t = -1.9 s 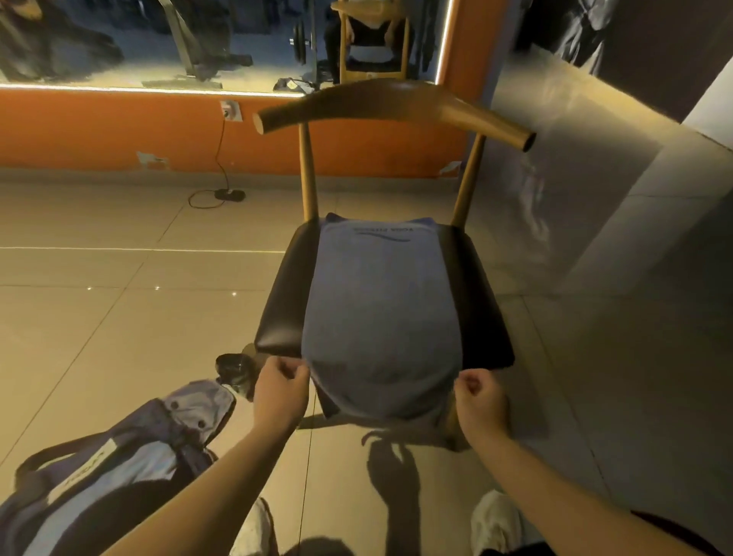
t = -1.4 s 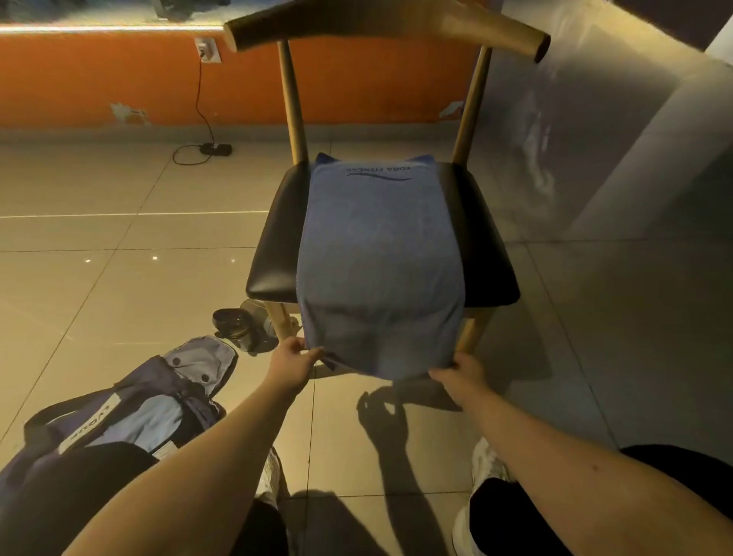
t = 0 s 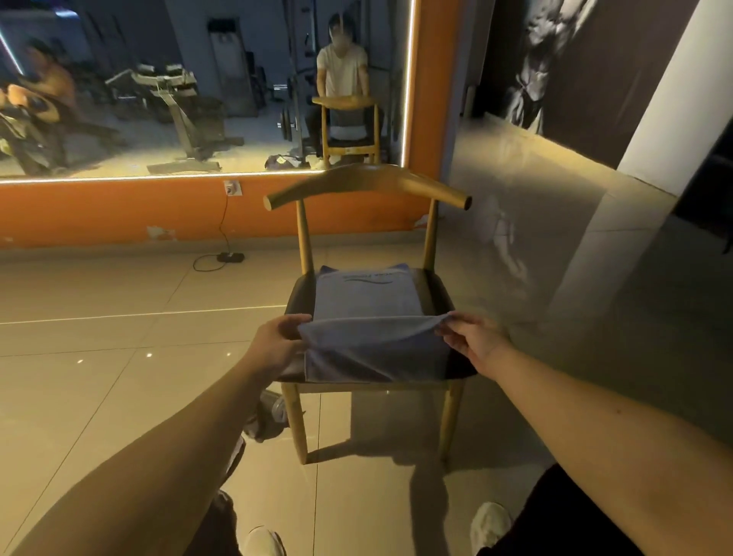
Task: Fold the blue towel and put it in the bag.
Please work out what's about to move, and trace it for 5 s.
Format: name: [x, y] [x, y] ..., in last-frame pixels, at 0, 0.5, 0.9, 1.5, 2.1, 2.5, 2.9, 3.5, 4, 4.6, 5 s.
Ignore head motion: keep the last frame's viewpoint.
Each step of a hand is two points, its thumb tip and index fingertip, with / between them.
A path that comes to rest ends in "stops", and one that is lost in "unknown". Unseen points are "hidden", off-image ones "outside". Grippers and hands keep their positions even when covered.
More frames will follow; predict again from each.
blue towel: [372, 327] [372, 309] [370, 306] [371, 318] [371, 312] [369, 281] [366, 224] [378, 274] [370, 225] [371, 312] [372, 325]
left hand: [312, 342]/[309, 322] [308, 265]/[312, 275] [315, 249]/[318, 256] [329, 271]/[326, 270] [332, 258]/[328, 259] [315, 228]/[315, 227] [294, 179]/[296, 179] [293, 196]/[297, 197] [302, 183]/[306, 185] [322, 347]/[325, 345] [332, 314]/[328, 316]
right hand: [448, 323]/[446, 317] [436, 260]/[434, 254] [413, 247]/[416, 250] [400, 265]/[402, 265] [398, 253]/[400, 254] [415, 227]/[416, 222] [437, 180]/[435, 173] [449, 185]/[452, 184] [435, 180]/[436, 178] [431, 343]/[433, 343] [416, 310]/[415, 309]

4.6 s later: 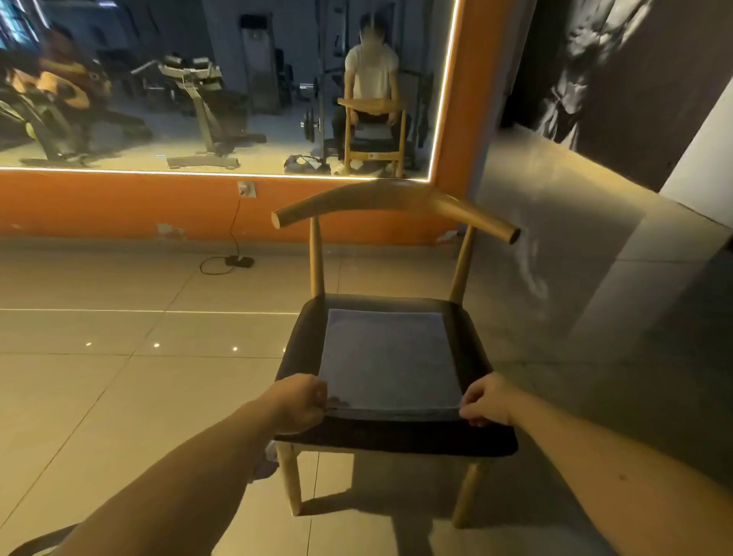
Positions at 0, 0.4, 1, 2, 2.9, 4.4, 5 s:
blue towel: [388, 363] [388, 376] [388, 376] [388, 376] [384, 390] [379, 366] [386, 367]
left hand: [325, 410]/[329, 407] [341, 362]/[336, 363] [364, 332]/[348, 310] [331, 468]/[357, 406] [324, 433]/[330, 420] [365, 358]/[346, 331] [392, 370]/[391, 342]
right hand: [461, 415]/[464, 414] [443, 364]/[442, 362] [392, 327]/[409, 309] [431, 464]/[431, 399] [461, 438]/[451, 439] [399, 350]/[412, 329] [422, 341]/[423, 335]

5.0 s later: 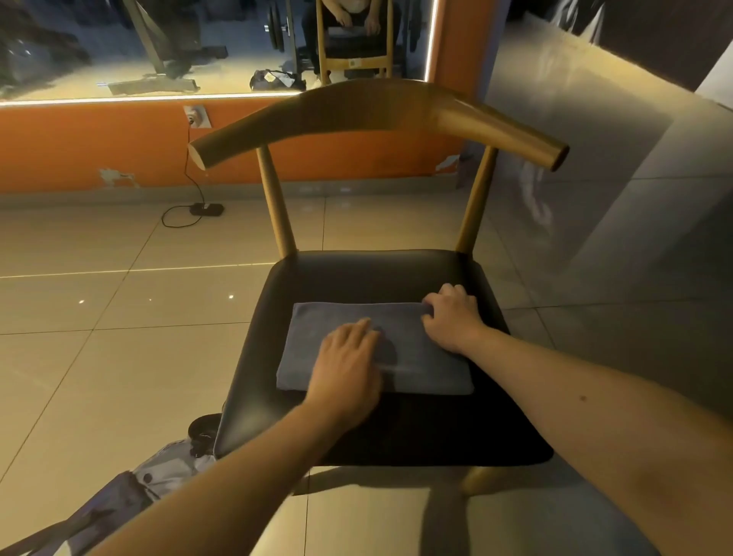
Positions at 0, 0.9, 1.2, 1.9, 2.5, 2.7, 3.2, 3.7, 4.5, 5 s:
blue towel: [378, 347] [439, 418] [432, 434] [424, 393] [408, 377] [413, 378] [409, 389] [415, 406] outside outside
left hand: [384, 361]/[382, 320] [459, 522]/[461, 453] [455, 519]/[455, 480] [384, 372]/[379, 368] [366, 347]/[356, 335] [386, 344]/[376, 321] [397, 367]/[377, 339] [393, 403]/[368, 387] outside outside
right hand: [423, 311]/[424, 301] [501, 456]/[513, 446] [543, 506]/[507, 462] [476, 365]/[466, 377] [440, 330]/[438, 342] [436, 332]/[440, 338] [412, 370]/[415, 335] [453, 429]/[481, 400] outside/[227, 524] outside

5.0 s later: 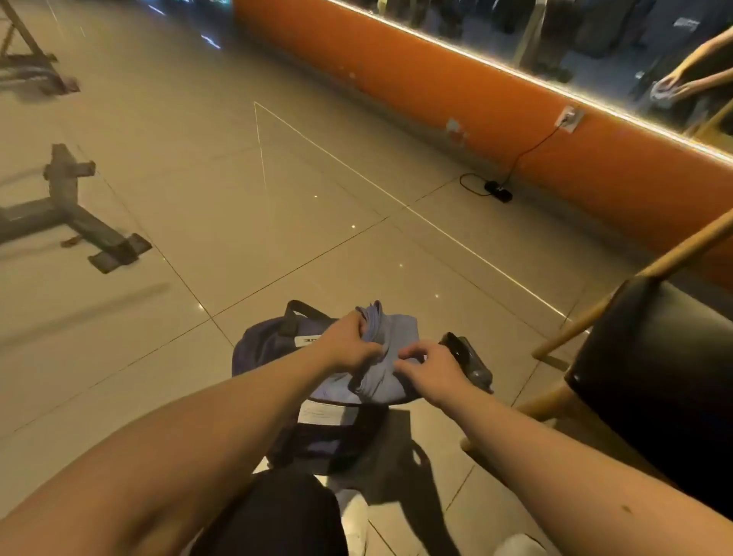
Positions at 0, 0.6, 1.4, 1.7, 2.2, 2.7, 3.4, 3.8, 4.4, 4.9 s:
blue towel: [380, 359] [343, 341] [354, 351] [360, 359] [355, 358] [360, 354] [356, 359] [347, 359] stops
navy duffel bag: [309, 384] [309, 384] [309, 384] [309, 384] [309, 384] [302, 402] [311, 391] [307, 397] [306, 400] [309, 384]
left hand: [380, 355]/[367, 343] [350, 342]/[331, 342] [353, 366]/[334, 357] [359, 379]/[344, 365] [337, 371]/[320, 361] [330, 347]/[329, 339] [338, 302]/[330, 305] [312, 346]/[314, 336] [330, 421]/[336, 398] [318, 374]/[310, 372]
right hand: [393, 365]/[397, 357] [362, 366]/[349, 357] [357, 400]/[356, 400] [368, 379]/[373, 386] [374, 373]/[379, 358] [328, 379]/[337, 350] [317, 384]/[320, 369] [331, 376]/[336, 355] [371, 387]/[377, 402] [372, 366]/[381, 375]

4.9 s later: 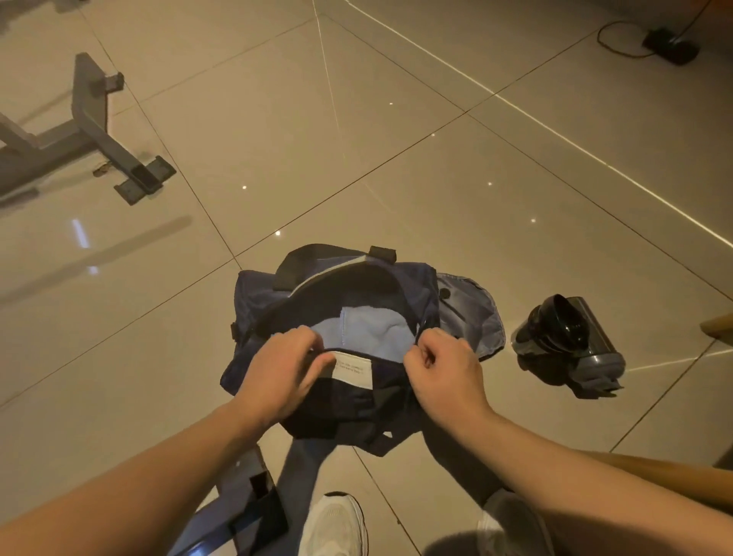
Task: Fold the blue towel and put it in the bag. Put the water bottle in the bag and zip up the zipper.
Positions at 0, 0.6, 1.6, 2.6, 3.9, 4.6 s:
navy duffel bag: [341, 347] [342, 354] [307, 334] stops
dark water bottle: [547, 331] [547, 331] [547, 331] [537, 330] [528, 345] [601, 347]
black bottle lid: [565, 322] [565, 322] [565, 322] [560, 321] outside [711, 319]
left hand: [333, 354]/[325, 348] [256, 337]/[245, 346] [395, 314]/[382, 313] [551, 358]/[538, 322] [637, 457]/[527, 259] [725, 489]/[631, 247]
right hand: [417, 349]/[431, 366] [397, 334]/[409, 332] [435, 336]/[423, 316] [539, 314]/[587, 312] [696, 482]/[729, 269] [666, 377]/[709, 204]

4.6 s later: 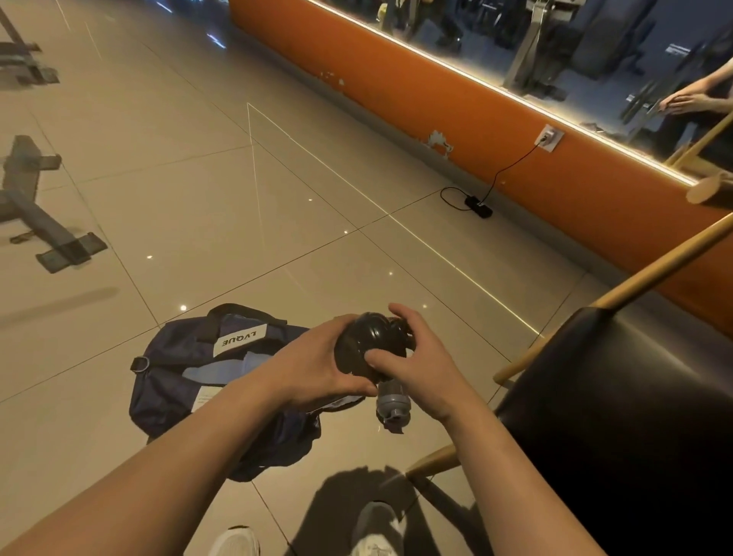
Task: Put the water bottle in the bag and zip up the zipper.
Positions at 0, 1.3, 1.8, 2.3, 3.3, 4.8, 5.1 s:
dark water bottle: [359, 350] [352, 344] [353, 346] [355, 345] [356, 351] [356, 388] [345, 368]
black bottle lid: [385, 338] [374, 335] [376, 336] [380, 335] [375, 343] [367, 375] [360, 350]
left hand: [381, 385]/[371, 317] [371, 374]/[360, 306] [372, 377]/[363, 308] [371, 376]/[364, 305] [370, 382]/[364, 311] [363, 415]/[357, 364] [327, 379]/[329, 359]
right hand: [367, 354]/[388, 304] [371, 324]/[395, 292] [370, 327]/[397, 288] [362, 341]/[383, 295] [365, 324]/[390, 295] [349, 372]/[359, 368] [344, 344]/[365, 350]

